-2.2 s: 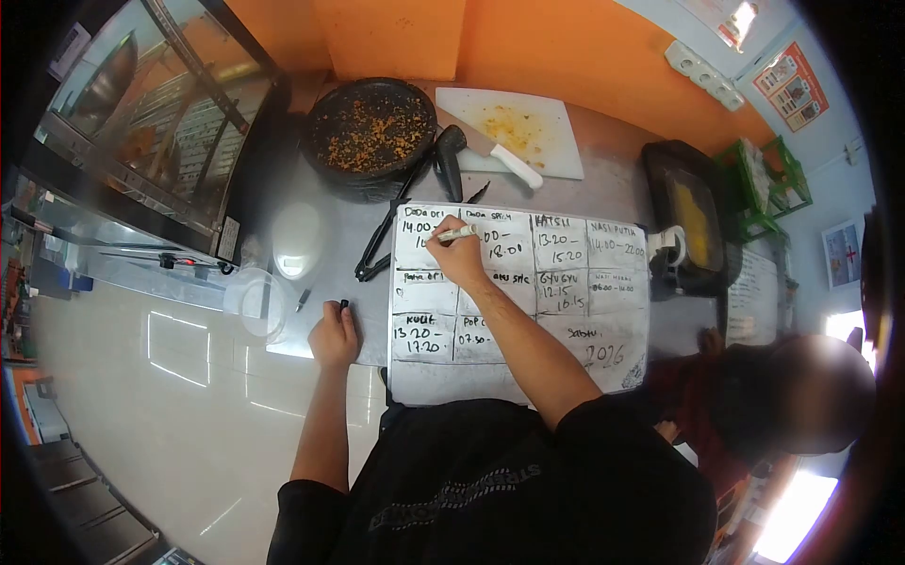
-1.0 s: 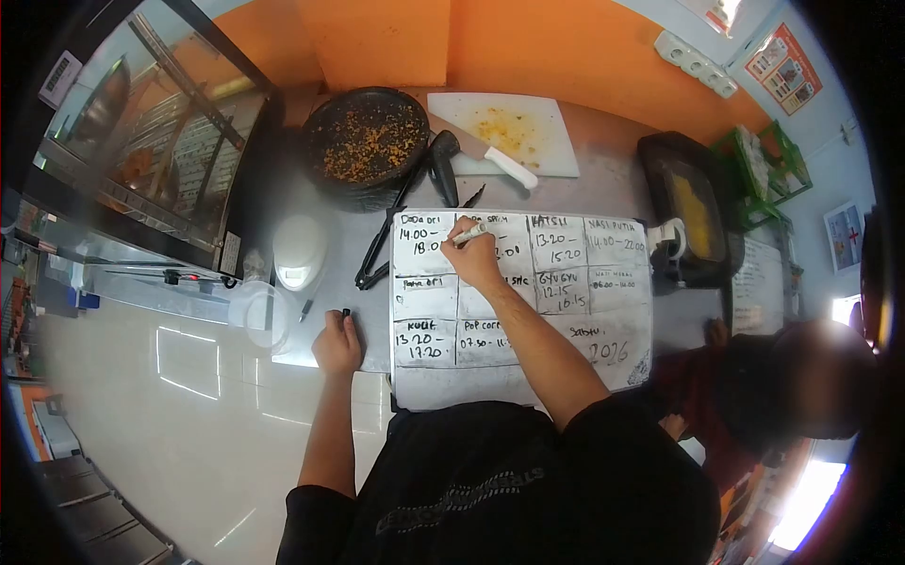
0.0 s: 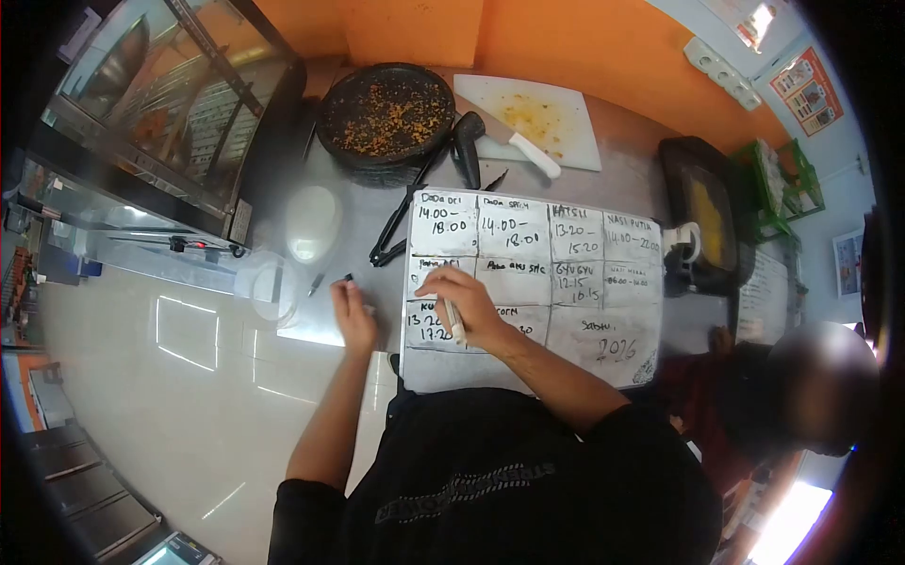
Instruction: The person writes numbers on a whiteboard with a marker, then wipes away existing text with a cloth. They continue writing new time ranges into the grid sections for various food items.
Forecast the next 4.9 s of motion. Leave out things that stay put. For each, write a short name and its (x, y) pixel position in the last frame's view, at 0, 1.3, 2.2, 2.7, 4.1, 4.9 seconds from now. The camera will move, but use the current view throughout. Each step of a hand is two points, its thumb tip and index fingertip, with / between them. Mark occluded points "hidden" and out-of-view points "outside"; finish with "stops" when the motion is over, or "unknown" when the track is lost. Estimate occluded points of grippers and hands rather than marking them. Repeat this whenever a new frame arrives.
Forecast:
white whiteboard marker: (454, 319) (425, 300) (459, 278) (455, 283) (466, 279) (476, 286)
black marker cap: (348, 278) (377, 300) (357, 300) stops
left hand: (353, 282)/(357, 287) (377, 305)/(381, 301) (356, 305)/(350, 300) stops
right hand: (436, 307)/(422, 292) (425, 297)/(419, 293) (427, 279)/(434, 274) (426, 283)/(432, 281) (442, 284)/(446, 280) (457, 285)/(462, 284)

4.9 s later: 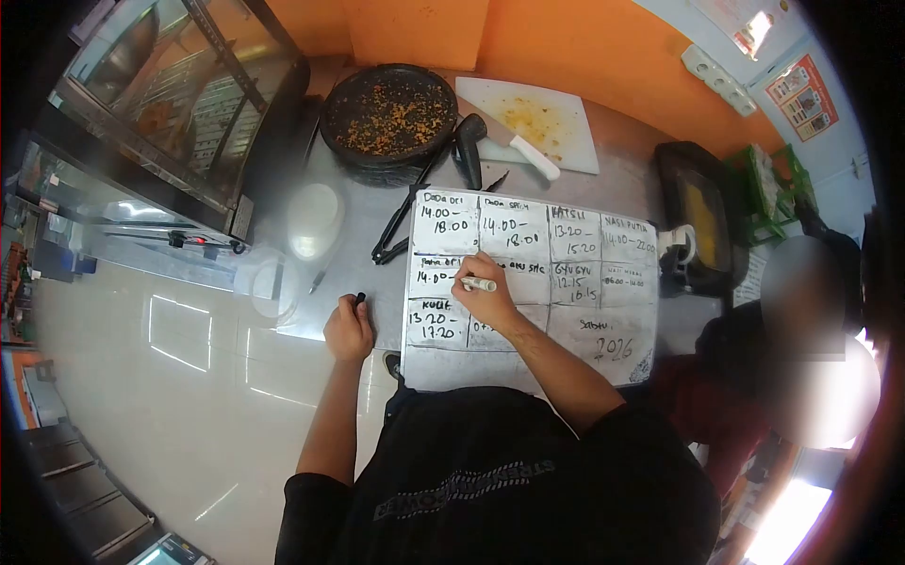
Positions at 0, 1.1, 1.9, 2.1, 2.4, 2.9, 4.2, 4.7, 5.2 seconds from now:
white whiteboard marker: (478, 284) (472, 301) (484, 294) (486, 300) (488, 296) (483, 326) (518, 291) (529, 289) (541, 289)
right hand: (459, 283)/(464, 282) (454, 302)/(458, 298) (464, 296)/(469, 293) (465, 299)/(470, 296) (468, 297)/(474, 294) (465, 319)/(470, 311) (497, 288)/(505, 286) (504, 287)/(515, 285) (514, 287)/(523, 286)

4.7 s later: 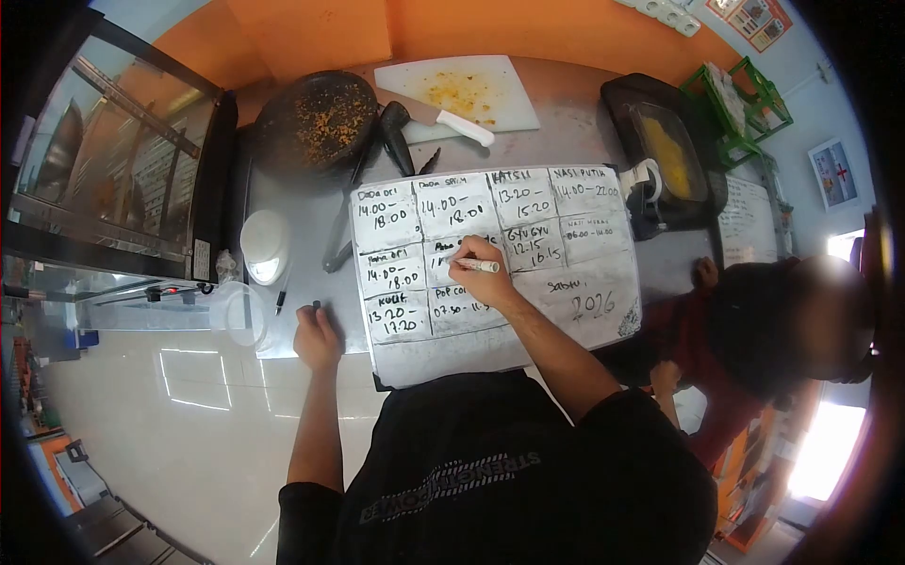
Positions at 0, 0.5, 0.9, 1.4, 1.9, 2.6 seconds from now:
white whiteboard marker: (478, 264) (492, 262) (492, 262) (500, 259) (513, 263) (491, 283)
right hand: (452, 268)/(461, 264) (463, 265)/(472, 262) (465, 266)/(473, 264) (474, 260)/(483, 259) (488, 263)/(496, 261) (470, 278)/(480, 278)

